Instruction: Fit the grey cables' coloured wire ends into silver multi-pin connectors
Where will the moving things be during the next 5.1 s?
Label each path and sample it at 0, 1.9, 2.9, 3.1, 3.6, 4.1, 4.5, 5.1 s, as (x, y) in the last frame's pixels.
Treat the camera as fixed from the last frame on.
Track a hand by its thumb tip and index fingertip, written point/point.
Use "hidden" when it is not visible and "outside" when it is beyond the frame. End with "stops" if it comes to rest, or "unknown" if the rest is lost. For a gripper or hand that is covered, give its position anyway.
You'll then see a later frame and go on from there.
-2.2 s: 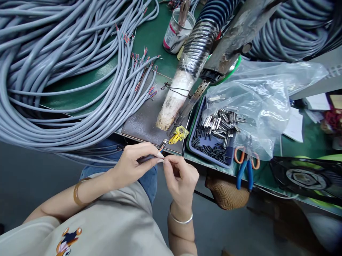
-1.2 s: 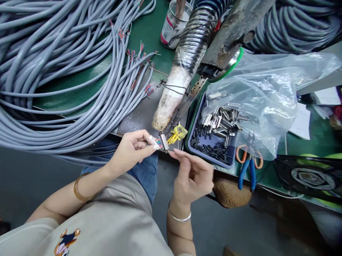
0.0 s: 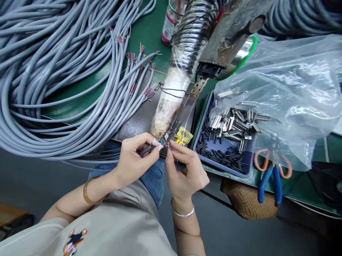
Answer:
grey cable with coloured wire ends: (149, 149) (158, 190) (153, 161) (153, 160) (149, 161) (149, 167) (148, 156) (148, 150)
silver multi-pin connector: (166, 143) (178, 202) (165, 163) (166, 162) (164, 155) (166, 161) (164, 151) (165, 144)
left hand: (161, 146)/(156, 150) (170, 196)/(165, 199) (162, 167)/(160, 166) (162, 166)/(161, 166) (159, 170)/(158, 161) (160, 174)/(157, 175) (160, 163)/(150, 159) (160, 151)/(156, 152)

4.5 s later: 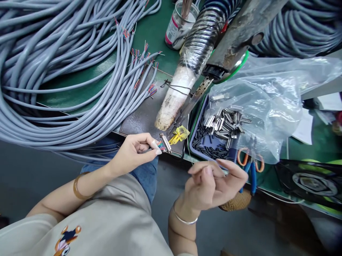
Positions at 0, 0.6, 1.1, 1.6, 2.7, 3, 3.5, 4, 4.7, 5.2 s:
grey cable with coloured wire ends: (151, 148) (151, 143) (152, 139) (152, 140) (146, 148) (149, 144) (150, 140) (152, 141) (152, 143) (152, 140)
silver multi-pin connector: (166, 144) (166, 138) (170, 135) (169, 135) (163, 143) (167, 143) (171, 136) (171, 139) (167, 139) (171, 135)
left hand: (162, 154)/(153, 152) (163, 144)/(158, 145) (164, 138)/(160, 141) (162, 138)/(159, 142) (156, 146)/(157, 147) (158, 144)/(159, 145) (159, 136)/(163, 138) (160, 140)/(164, 143) (159, 142)/(163, 147) (160, 136)/(164, 138)
right hand: (205, 164)/(209, 157) (169, 149)/(171, 152) (170, 144)/(172, 147) (169, 142)/(170, 144) (205, 166)/(216, 164) (172, 152)/(175, 152) (169, 144)/(171, 146) (169, 146)/(171, 152) (166, 147)/(167, 152) (167, 140)/(170, 142)

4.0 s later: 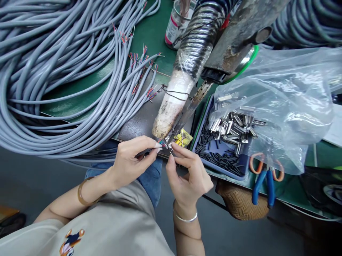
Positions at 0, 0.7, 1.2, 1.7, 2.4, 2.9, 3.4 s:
right hand: (169, 154)/(170, 161) (166, 155)/(166, 160) (167, 147)/(168, 150) (167, 150)/(169, 157) (166, 155)/(167, 160) (197, 166)/(208, 164) (167, 147)/(168, 150)

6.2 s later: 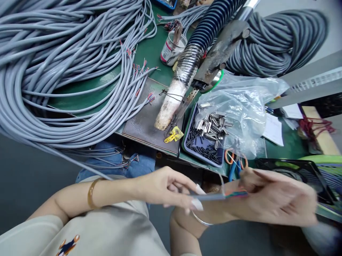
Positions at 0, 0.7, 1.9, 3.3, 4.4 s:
grey cable with coloured wire ends: (214, 196) (155, 149) stops
left hand: (199, 208)/(204, 197) (164, 157)/(156, 154) (168, 154)/(155, 150) (162, 151)/(154, 149) (161, 150)/(157, 158)

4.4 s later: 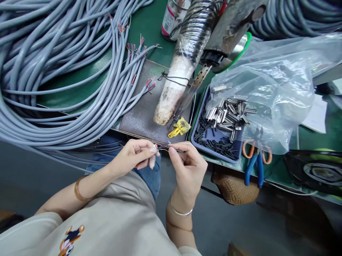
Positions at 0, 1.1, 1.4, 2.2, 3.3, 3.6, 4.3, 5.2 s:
grey cable with coloured wire ends: (155, 149) (155, 150) (156, 151) (156, 151) (152, 150) (153, 151) (155, 153) (148, 179)
left hand: (161, 149)/(158, 157) (166, 153)/(156, 155) (167, 156)/(157, 155) (168, 156)/(157, 157) (158, 148)/(154, 153) (158, 151)/(154, 150) (167, 159)/(157, 154) (162, 187)/(156, 191)
right hand: (169, 147)/(167, 148) (166, 150)/(166, 150) (164, 148)/(165, 154) (166, 149)/(165, 152) (160, 152)/(159, 154) (161, 151)/(160, 154) (160, 151)/(160, 158) (216, 178)/(218, 169)

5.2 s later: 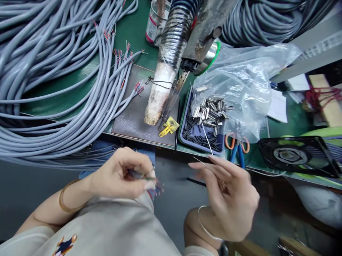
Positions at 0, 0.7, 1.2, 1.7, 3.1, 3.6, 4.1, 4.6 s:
grey cable with coloured wire ends: (143, 176) (129, 149) (108, 152) (132, 146) (146, 135) stops
silver multi-pin connector: hidden hidden (225, 126) (215, 151) (163, 133) stops
left hand: (156, 181)/(151, 187) (134, 151)/(128, 152) (108, 152)/(107, 152) (139, 147)/(130, 148) (161, 133)/(151, 139) (163, 136)/(153, 140) (160, 134)/(153, 139) (159, 135)/(153, 141)
right hand: (204, 169)/(204, 160) (203, 124)/(210, 129) (216, 121)/(225, 129) (219, 155)/(222, 166) (163, 139)/(164, 144) (163, 141)/(164, 146) (162, 139)/(163, 143) (162, 139)/(163, 142)

